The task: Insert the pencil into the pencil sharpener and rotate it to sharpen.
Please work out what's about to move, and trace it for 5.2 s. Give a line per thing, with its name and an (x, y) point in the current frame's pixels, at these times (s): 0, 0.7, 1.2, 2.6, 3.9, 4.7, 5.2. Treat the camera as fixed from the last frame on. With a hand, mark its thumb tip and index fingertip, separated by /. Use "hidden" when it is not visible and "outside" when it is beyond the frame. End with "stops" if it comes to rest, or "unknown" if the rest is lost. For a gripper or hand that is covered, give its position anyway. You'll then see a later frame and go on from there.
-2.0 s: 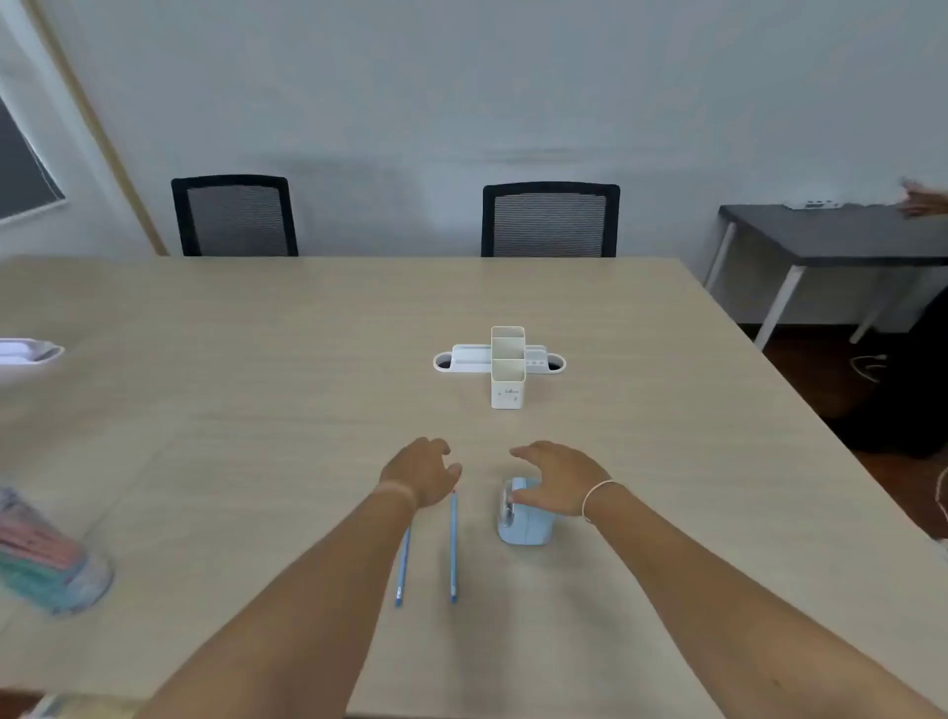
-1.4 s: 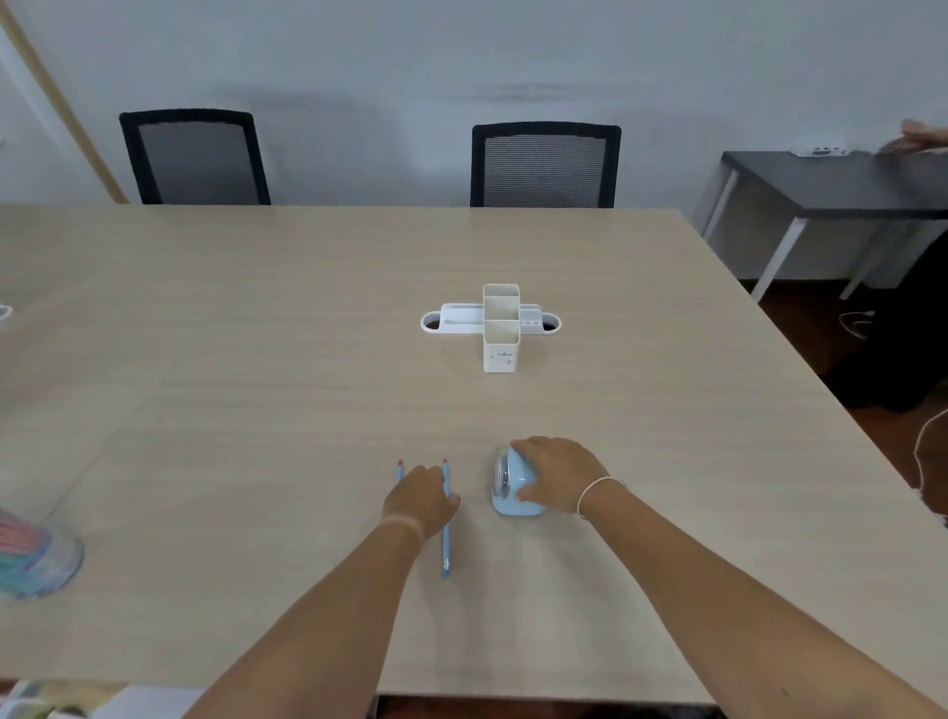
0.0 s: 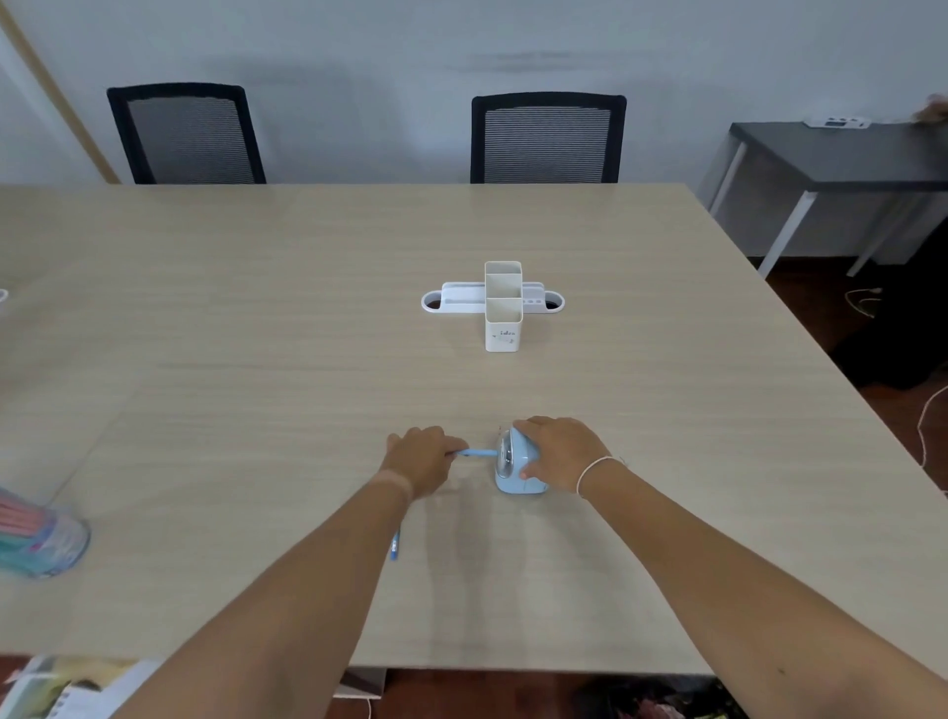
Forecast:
blue pencil: (456, 452) (480, 451) (480, 452) (459, 456) stops
light blue crank pencil sharpener: (520, 461) (520, 461) (521, 459) (541, 459) stops
left hand: (447, 442)/(465, 444) (471, 446)/(479, 456) (473, 444)/(483, 439) (544, 479)/(536, 435) (542, 487)/(537, 440) stops
right hand: (520, 469)/(515, 421) (517, 469)/(516, 425) (513, 473)/(513, 413) (579, 455)/(570, 456) (576, 437)/(567, 441) (576, 489)/(579, 509) (576, 450)/(566, 455)

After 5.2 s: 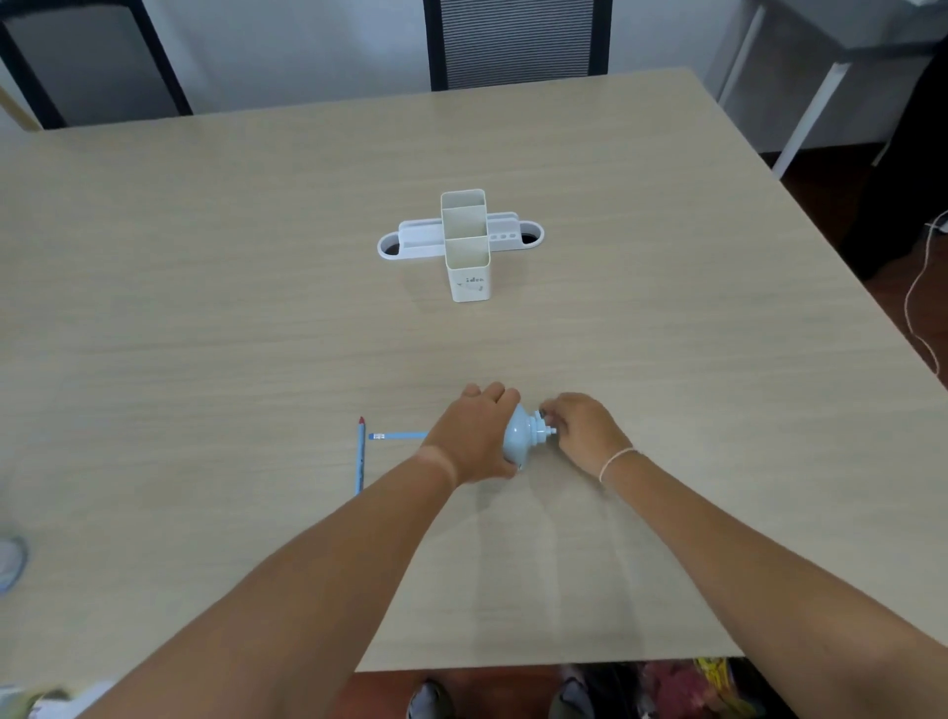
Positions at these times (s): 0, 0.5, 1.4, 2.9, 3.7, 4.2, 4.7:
right hand: (556, 416)/(546, 421) (557, 392)/(549, 400) (555, 423)/(546, 429) (553, 450)/(554, 463) (551, 398)/(542, 405) (557, 459)/(552, 474) (556, 385)/(545, 390)

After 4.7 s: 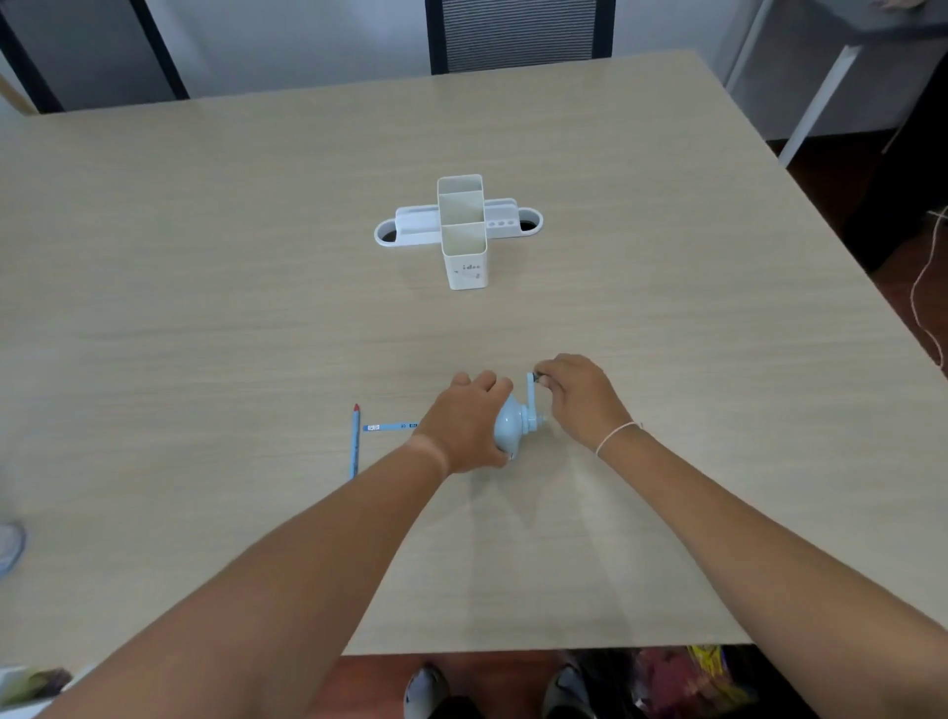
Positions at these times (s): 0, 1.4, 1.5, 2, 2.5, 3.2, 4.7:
right hand: (551, 374)/(540, 379) (552, 458)/(553, 478) (551, 453)/(547, 469) (547, 392)/(537, 398) (553, 388)/(539, 394) (553, 395)/(538, 404) (549, 386)/(537, 388)

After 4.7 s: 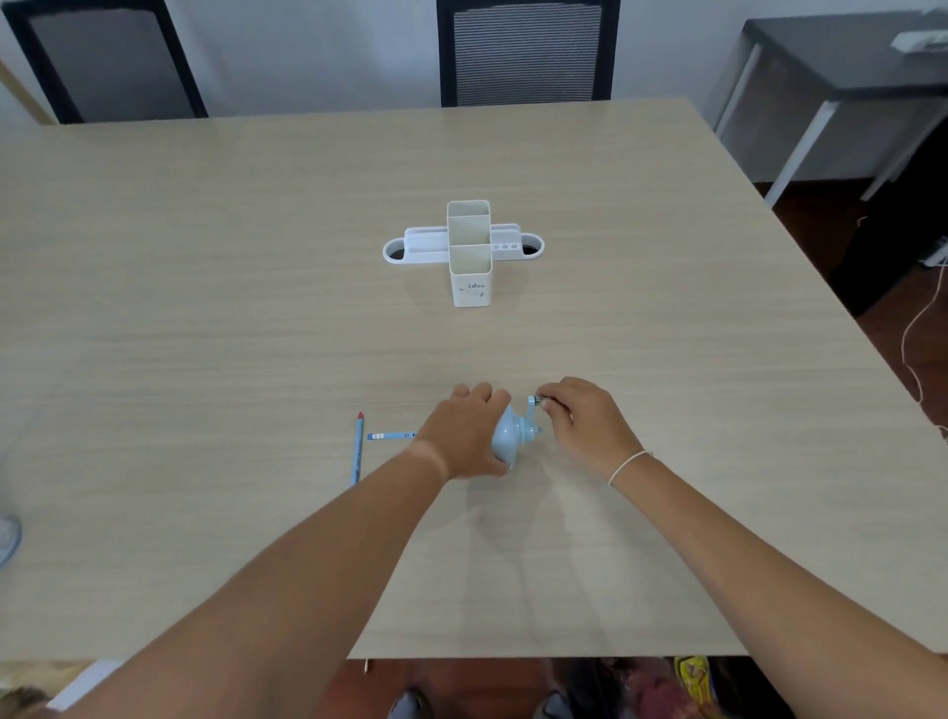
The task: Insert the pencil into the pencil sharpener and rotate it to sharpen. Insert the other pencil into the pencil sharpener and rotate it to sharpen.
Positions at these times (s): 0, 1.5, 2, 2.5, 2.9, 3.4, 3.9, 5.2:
blue pencil: (410, 434) (409, 441) (342, 438) (394, 468) (400, 480) (399, 489) stops
blue pencil: (355, 467) (355, 467) (355, 467) (355, 467) (355, 467) (355, 467) (365, 460) (409, 437)
light blue crank pencil sharpener: (505, 434) (474, 445) stops
left hand: (506, 466)/(498, 413) (414, 433)/(418, 432) (333, 437)/(336, 433) (400, 460)/(402, 467) (401, 479)/(405, 476) (360, 454)/(345, 452) (352, 469)/(352, 465) (399, 431)/(413, 428)
right hand: (550, 399)/(538, 401) (473, 457)/(457, 408) (470, 455)/(456, 403) (474, 458)/(464, 415) (474, 457)/(466, 420) (477, 455)/(467, 421) (473, 455)/(466, 420) (471, 456)/(457, 400)

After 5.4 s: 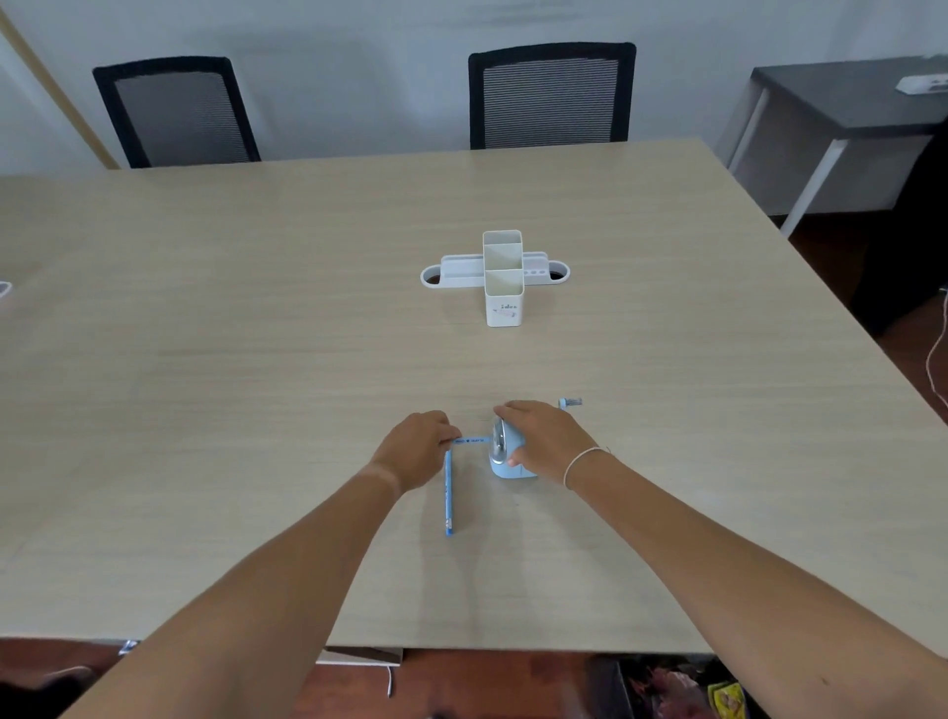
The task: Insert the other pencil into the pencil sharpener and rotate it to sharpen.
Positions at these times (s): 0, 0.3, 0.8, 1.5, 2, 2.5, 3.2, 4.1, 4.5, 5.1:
blue pencil: (455, 440) (479, 434) (476, 436) (458, 436) stops
light blue crank pencil sharpener: (512, 446) (513, 446) (514, 445) (534, 443) stops
left hand: (443, 436)/(456, 436) (461, 435)/(469, 443) (469, 439)/(485, 420) (536, 473)/(530, 409) (544, 466)/(530, 415) stops
right hand: (512, 454)/(497, 405) (509, 454)/(496, 403) (501, 451)/(497, 394) (581, 399)/(569, 393) (575, 404)/(571, 409) (582, 457)/(580, 470) (579, 480)/(583, 494) (583, 442)/(576, 453) (573, 435)/(567, 443) (571, 400)/(567, 411)

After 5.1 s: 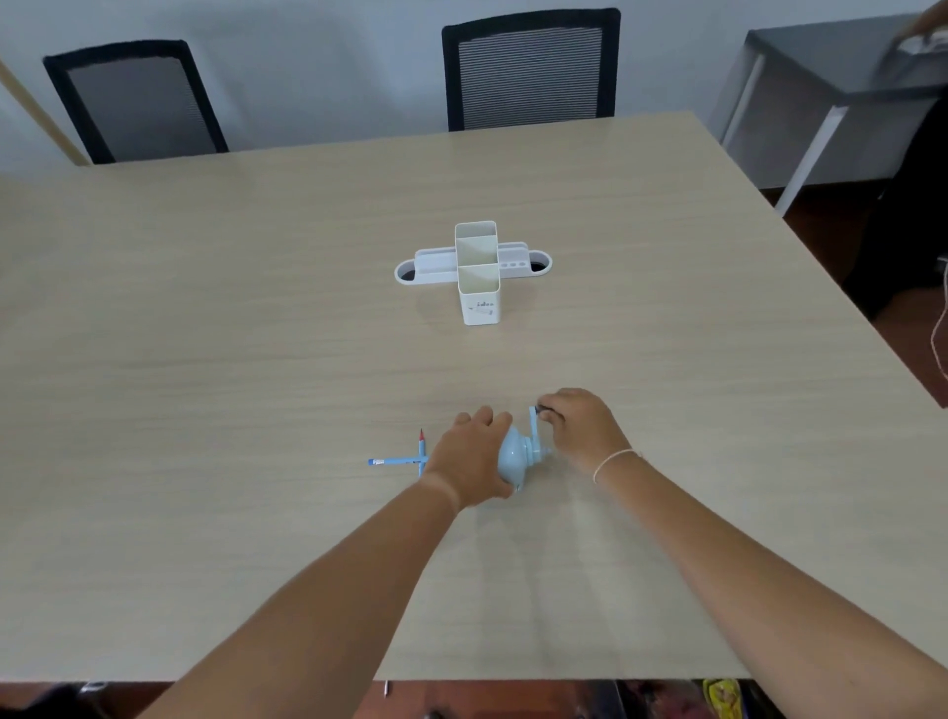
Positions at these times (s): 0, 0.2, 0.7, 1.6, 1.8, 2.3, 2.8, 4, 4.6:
right hand: (548, 408)/(544, 419) (550, 434)/(545, 446) (557, 451)/(549, 459) (552, 428)/(543, 440) (547, 412)/(538, 420) (557, 490)/(560, 512) (548, 423)/(539, 431) (555, 491)/(560, 510) (548, 446)/(544, 457)

